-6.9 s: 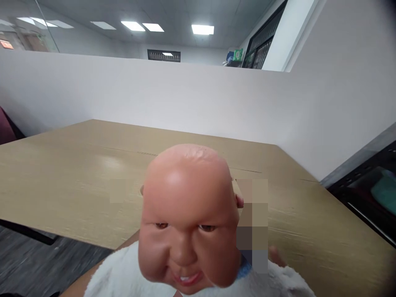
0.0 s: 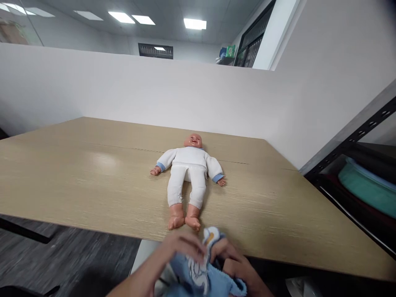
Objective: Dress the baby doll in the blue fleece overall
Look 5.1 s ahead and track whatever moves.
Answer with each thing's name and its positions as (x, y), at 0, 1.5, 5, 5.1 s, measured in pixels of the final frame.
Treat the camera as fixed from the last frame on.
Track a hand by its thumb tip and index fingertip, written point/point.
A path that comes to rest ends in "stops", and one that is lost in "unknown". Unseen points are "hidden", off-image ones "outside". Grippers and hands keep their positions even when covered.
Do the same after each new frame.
blue fleece overall: (201, 271) (198, 159) (198, 155) (197, 154)
right hand: outside (210, 138)/(207, 137) (205, 168)/(202, 169) unknown

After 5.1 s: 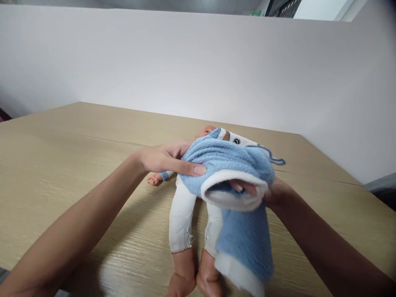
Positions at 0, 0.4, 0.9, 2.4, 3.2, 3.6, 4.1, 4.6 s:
blue fleece overall: (234, 181) (233, 180) (233, 167) (206, 222) (195, 267) (190, 264) (198, 256) (202, 232)
left hand: (208, 183)/(190, 180) (201, 200)/(206, 183) (216, 172)/(218, 150) (184, 219)/(184, 213) (173, 275)/(177, 251) (171, 267)/(176, 250) (175, 256)/(171, 229) (172, 224)/(177, 210)

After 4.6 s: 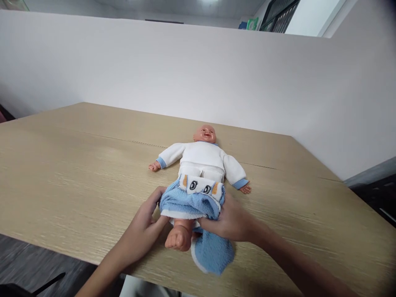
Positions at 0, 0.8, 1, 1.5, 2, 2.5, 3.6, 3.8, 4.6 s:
blue fleece overall: (198, 211) (206, 214) (207, 218) (211, 218) (217, 216) (221, 220) (219, 213) (222, 213) (216, 204)
left hand: (174, 205)/(178, 195) (181, 208)/(180, 178) (201, 188)/(201, 175) (220, 210)/(217, 202) (218, 214)/(223, 214) (221, 218)/(233, 214) (219, 208)/(237, 203) (217, 210)/(233, 207) (219, 216)/(235, 203)
right hand: (196, 217)/(185, 194) (230, 204)/(215, 181) (224, 204)/(217, 188) (233, 196)/(230, 195) (240, 204)/(231, 203) (240, 221)/(230, 215) (250, 229)/(221, 216) (258, 228)/(222, 207) (242, 198)/(240, 212)

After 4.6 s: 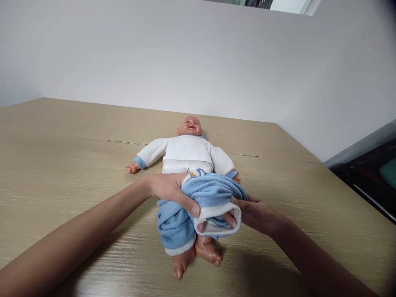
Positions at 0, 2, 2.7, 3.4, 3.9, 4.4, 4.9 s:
blue fleece overall: (201, 206) (204, 240) (198, 236) (199, 219) (191, 219) (190, 203) (187, 200)
left hand: (203, 223)/(223, 202) (197, 243)/(208, 210) (194, 245)/(204, 207) (190, 229)/(198, 215) (175, 224)/(182, 201) (172, 181)/(171, 174) (166, 162)/(166, 166)
right hand: (230, 197)/(229, 211) (217, 261)/(223, 238) (211, 253)/(209, 232) (221, 228)/(218, 216) (224, 227)/(224, 216) (216, 175)/(215, 174) (213, 174)/(212, 177)

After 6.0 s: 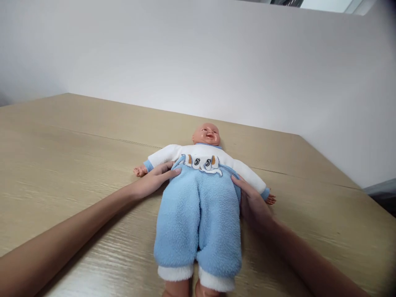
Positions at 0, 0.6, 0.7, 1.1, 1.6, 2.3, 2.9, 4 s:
left hand: (183, 169)/(184, 173) (173, 189)/(175, 183) (175, 186)/(175, 181) (176, 178)/(173, 177) (178, 180)/(178, 178) (178, 175)/(176, 174) (176, 175)/(180, 172) (180, 167)/(181, 169)
right hand: (231, 175)/(223, 171) (232, 215)/(227, 184) (234, 206)/(228, 183) (236, 186)/(229, 180) (234, 183)/(228, 178) (234, 186)/(227, 176) (235, 184)/(229, 178) (236, 182)/(230, 182)

